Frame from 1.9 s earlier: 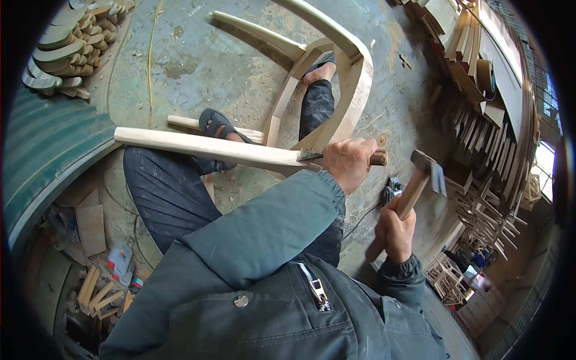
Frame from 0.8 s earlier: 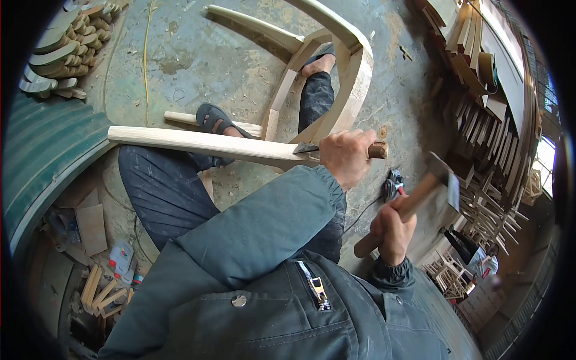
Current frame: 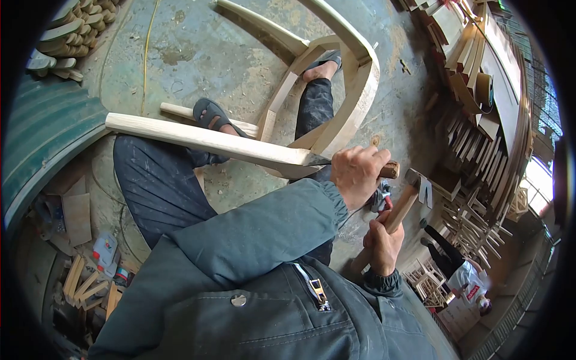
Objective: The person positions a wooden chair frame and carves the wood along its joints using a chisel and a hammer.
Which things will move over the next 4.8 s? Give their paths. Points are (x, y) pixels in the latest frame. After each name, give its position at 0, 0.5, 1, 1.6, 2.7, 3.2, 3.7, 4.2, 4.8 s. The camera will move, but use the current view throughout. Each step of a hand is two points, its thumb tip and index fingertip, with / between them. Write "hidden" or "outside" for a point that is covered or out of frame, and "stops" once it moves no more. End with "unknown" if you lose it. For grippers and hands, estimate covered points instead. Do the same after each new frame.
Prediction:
wooden-handled chisel: (356, 166) (353, 161) (353, 166) (356, 172) (351, 177) (356, 183) (352, 171) (349, 174) (349, 176)
wooden-handled claw hammer: (400, 210) (454, 222) (386, 214) (400, 212) (383, 217) (390, 217) (391, 210) (393, 212) (387, 227)
left hand: (382, 171)/(383, 162) (382, 162)/(379, 155) (382, 169)/(377, 162) (384, 181)/(384, 172) (381, 192)/(375, 186) (386, 192)/(384, 183) (382, 175)/(376, 170) (377, 177)/(374, 172) (375, 189)/(373, 182)
right hand: (373, 222)/(380, 221) (422, 212)/(430, 212) (376, 223)/(381, 223) (372, 229)/(379, 229) (358, 233)/(364, 231) (364, 231)/(370, 231) (365, 226)/(371, 226) (385, 224)/(392, 225) (361, 236)/(367, 237)

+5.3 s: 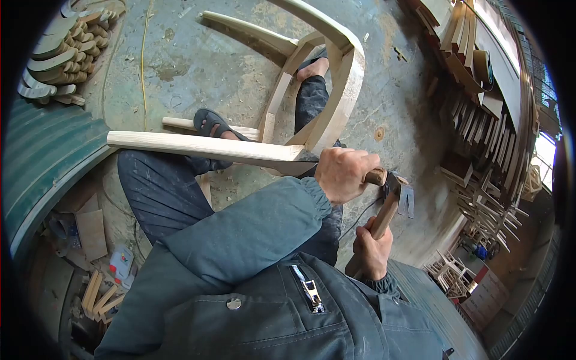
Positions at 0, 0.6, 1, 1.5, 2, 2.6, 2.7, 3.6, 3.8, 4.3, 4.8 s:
wooden-handled chisel: (344, 168) (344, 166) (338, 170) (343, 165) (344, 159) (345, 163) (343, 162) (331, 158) (351, 176) (341, 163) (343, 157)
wooden-handled claw hammer: (385, 213) (379, 212) (381, 211) (389, 214) (387, 203) (383, 202) (414, 209) (369, 208) (386, 213) (381, 208) (406, 202)
left hand: (374, 175)/(370, 168) (372, 169)/(369, 165) (359, 188)/(360, 182) (377, 174)/(372, 169) (374, 159)/(367, 157) (371, 163)/(366, 161) (370, 164)/(367, 162) (363, 165)/(358, 163) (382, 187)/(378, 182) (369, 167)/(368, 163) (369, 158)/(367, 154)
right hand: (359, 229)/(367, 229) (367, 217)/(373, 216) (362, 223)/(368, 221) (363, 229)/(370, 229) (375, 216)/(380, 209) (375, 215)/(380, 214) (389, 210)/(395, 214) (355, 218)/(361, 216) (362, 224)/(368, 223) (354, 223)/(363, 223) (377, 212)/(381, 213)

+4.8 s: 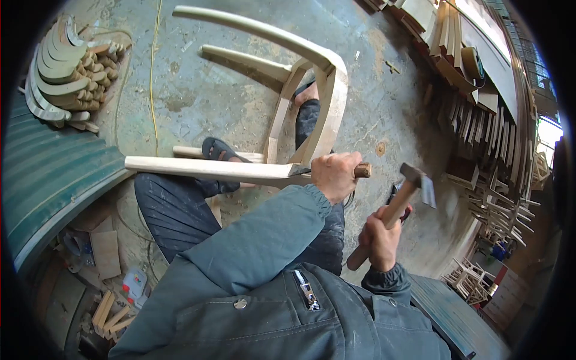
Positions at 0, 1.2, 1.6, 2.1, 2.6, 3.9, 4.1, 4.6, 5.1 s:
wooden chair frame: (331, 117) (331, 117) (331, 117) (331, 117) (331, 117) (279, 153) (272, 148) (297, 143) (297, 143)
wooden-handled chisel: (333, 170) (309, 137) (314, 146) (285, 171) (270, 196) (201, 173) (195, 159) (280, 178) (276, 170)
wooden-handled claw hammer: (397, 205) (358, 255) (362, 250) (362, 254) (360, 167) (303, 122) (309, 111) (376, 140) (365, 136)
left hand: (358, 168)/(355, 165) (315, 152)/(306, 133) (320, 165)/(315, 133) (292, 183)/(288, 147) (286, 197)/(273, 180) (216, 156)/(205, 160) (209, 134)/(202, 144) (293, 181)/(284, 151) (284, 181)/(272, 166)
right hand: (370, 218)/(374, 218) (349, 263)/(347, 256) (353, 254)/(349, 254) (351, 259)/(349, 258) (343, 176)/(345, 173) (301, 147)/(318, 137) (296, 131)/(312, 125) (370, 131)/(366, 131) (356, 132)/(353, 134)

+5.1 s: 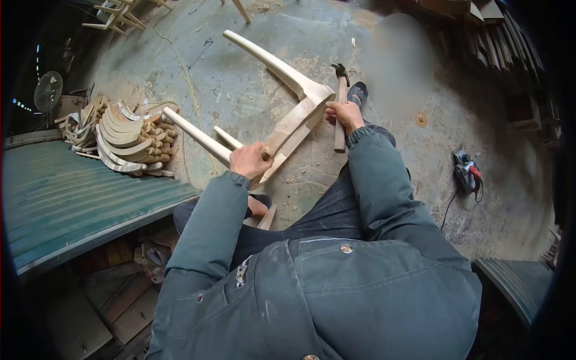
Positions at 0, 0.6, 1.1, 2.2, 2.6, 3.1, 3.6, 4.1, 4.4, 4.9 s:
wooden chair frame: (292, 128) (292, 128) (292, 128) (297, 157) (237, 157) (238, 159) (214, 157) (210, 136) (209, 146) (194, 154)
wooden-handled chisel: (262, 154) (264, 172) (272, 170) (223, 174) (185, 100) (227, 178) (195, 162) (189, 147) (167, 188) (179, 174)
wooden-handled claw hammer: (341, 102) (354, 116) (369, 155) (323, 86) (304, 136) (283, 91) (285, 139) (281, 162) (278, 162) (277, 170)
left hand: (271, 160)/(260, 152) (269, 179)/(260, 163) (283, 176)/(268, 157) (233, 165)/(231, 169) (194, 95)/(187, 92) (226, 156)/(223, 159) (205, 152)/(201, 143) (194, 142)/(184, 135) (150, 177)/(158, 174) (174, 169)/(173, 167)
right hand: (327, 102)/(331, 105) (345, 102)/(344, 108) (358, 146)/(361, 150) (310, 92)/(316, 90) (290, 147)/(298, 147) (287, 102)/(292, 91) (291, 152)/(295, 141) (281, 177)/(289, 166) (275, 179)/(285, 168) (270, 186)/(278, 178)

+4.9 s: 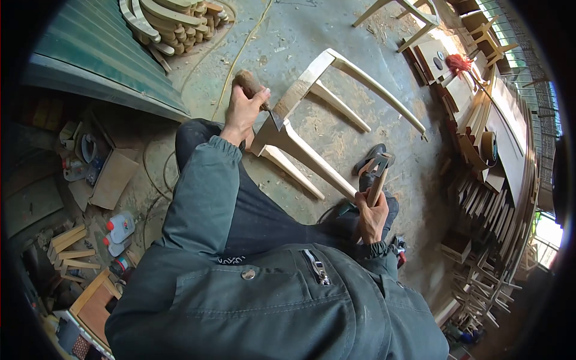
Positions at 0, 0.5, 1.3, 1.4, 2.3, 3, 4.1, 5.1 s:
wooden chair frame: (295, 96) (266, 85) stops
wooden-handled chisel: (258, 96) (272, 92) (270, 91) (271, 91) (281, 111) (281, 87) (279, 100) (263, 89)
wooden-handled claw hammer: (375, 189) (365, 155) outside outside (310, 84) (353, 117) (321, 80) (355, 105)
left hand: (265, 87)/(255, 81) (285, 98)/(272, 84) (282, 98)/(270, 88) (282, 98)/(270, 89) (288, 106)/(277, 95) (295, 94)/(282, 78) (292, 96)/(281, 87) (273, 91)/(270, 81)
right hand: (359, 195)/(366, 193) (347, 156)/(354, 150) outside (302, 3)/(308, 5) (327, 87)/(327, 85) (344, 131)/(349, 126) (341, 76)/(346, 78) (346, 119)/(353, 113)

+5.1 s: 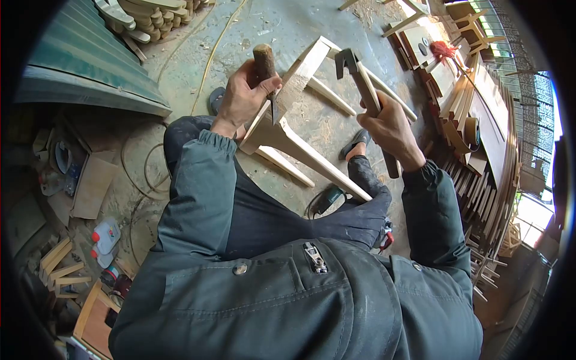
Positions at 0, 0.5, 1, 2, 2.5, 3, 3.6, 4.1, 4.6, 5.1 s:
wooden-handled chisel: (268, 79) (282, 89) (291, 88) (277, 90) (273, 92) (274, 104) (267, 102) (269, 98) (266, 100) (274, 97)
wooden-handled claw hammer: (371, 102) (355, 117) (454, 50) (372, 29) (322, 34) (311, 75) (336, 51) (373, 35) (327, 24) (337, 23)
left hand: (280, 82)/(274, 70) (294, 94)/(284, 80) (301, 101)/(291, 78) (289, 95)/(277, 83) (285, 96)/(272, 87) (281, 98)/(271, 88) (277, 103)/(264, 92) (283, 102)/(267, 90) (279, 104)/(265, 92) (287, 103)/(272, 86)
right hand: (362, 116)/(367, 110) (347, 135)/(352, 127) (395, 54)/(402, 52) (362, 23)/(357, 33) (337, 36)/(335, 48) (330, 64)/(332, 65) (338, 71)/(338, 65) (338, 27)/(346, 17) (298, 34)/(306, 24) (319, 32)/(318, 29)

